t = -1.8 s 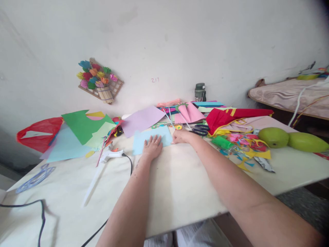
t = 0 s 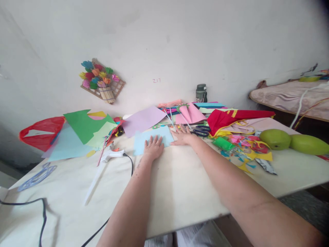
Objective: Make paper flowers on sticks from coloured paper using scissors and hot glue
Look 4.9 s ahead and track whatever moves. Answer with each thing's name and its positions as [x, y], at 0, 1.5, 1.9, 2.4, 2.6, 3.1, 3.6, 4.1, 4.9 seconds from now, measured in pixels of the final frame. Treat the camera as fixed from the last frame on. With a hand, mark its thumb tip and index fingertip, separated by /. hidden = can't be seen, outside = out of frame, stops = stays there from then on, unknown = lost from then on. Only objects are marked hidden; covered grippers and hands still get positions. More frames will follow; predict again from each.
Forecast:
light blue paper sheet: [153, 139] [163, 131] stops
right hand: [169, 145]/[170, 130] [177, 130]/[177, 125] [170, 140]/[170, 140] [169, 139]/[169, 140] [169, 140]/[169, 141] [168, 141]/[170, 140] [167, 141]/[170, 141] [167, 141]/[167, 136] [161, 141]/[164, 131]

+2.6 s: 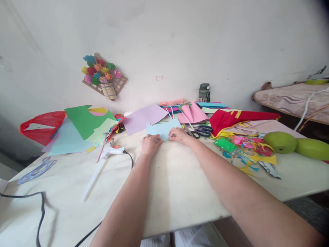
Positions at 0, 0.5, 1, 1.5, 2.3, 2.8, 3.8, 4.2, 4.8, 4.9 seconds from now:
left hand: [161, 141]/[162, 140] [160, 141]/[160, 142] [161, 141]/[158, 143] [159, 141]/[155, 139] [160, 141]/[155, 139] [160, 141]/[155, 139] [159, 141]/[156, 139] [152, 145]/[154, 140] [150, 146]/[151, 144] [150, 146]/[151, 143]
right hand: [170, 139]/[170, 140] [168, 140]/[171, 139] [167, 139]/[171, 140] [168, 140]/[168, 135] [162, 140]/[165, 130] [168, 139]/[171, 128] [165, 139]/[162, 132] [161, 143]/[160, 141] [158, 144]/[158, 143] [157, 144]/[157, 143]

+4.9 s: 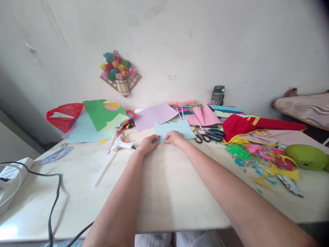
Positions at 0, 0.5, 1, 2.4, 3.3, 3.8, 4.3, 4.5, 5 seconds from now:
left hand: [159, 143]/[160, 141] [160, 143]/[161, 138] [161, 144]/[161, 140] [160, 142]/[159, 141] [158, 143]/[157, 142] [156, 143]/[155, 143] stops

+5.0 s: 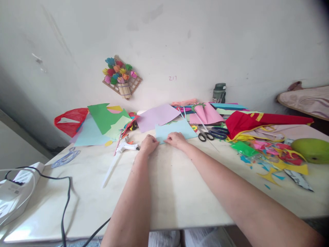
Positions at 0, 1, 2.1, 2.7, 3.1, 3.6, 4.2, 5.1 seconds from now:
left hand: [157, 143]/[156, 144] [162, 142]/[157, 133] [161, 142]/[157, 134] [164, 141]/[159, 135] [155, 142]/[154, 133] [176, 146]/[174, 140] [177, 147]/[172, 146] [177, 145]/[174, 141]
right hand: [164, 141]/[168, 142] [164, 141]/[168, 141] [169, 140]/[168, 135] [170, 140]/[168, 133] unknown

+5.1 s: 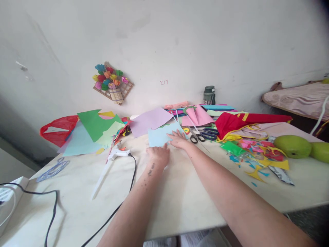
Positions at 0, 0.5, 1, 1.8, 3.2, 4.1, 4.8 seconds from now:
left hand: [169, 149]/[166, 145] [168, 150]/[162, 150] [159, 145]/[156, 147] [161, 146]/[162, 144] [158, 145]/[158, 142] [161, 144]/[160, 143] [160, 145]/[161, 144]
right hand: [168, 141]/[167, 134] [169, 142]/[167, 134] [169, 141]/[167, 135] [163, 141]/[163, 135] [167, 144]/[167, 146] stops

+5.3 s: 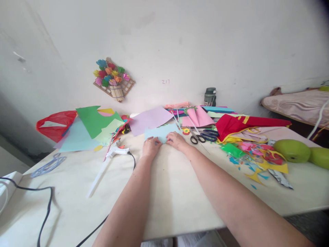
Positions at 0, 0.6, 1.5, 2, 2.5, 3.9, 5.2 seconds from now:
left hand: [160, 144]/[160, 143] [160, 144]/[159, 144] [160, 144]/[158, 145] [163, 143]/[163, 139] [165, 148]/[164, 141] [170, 149]/[167, 145] [175, 147]/[167, 143]

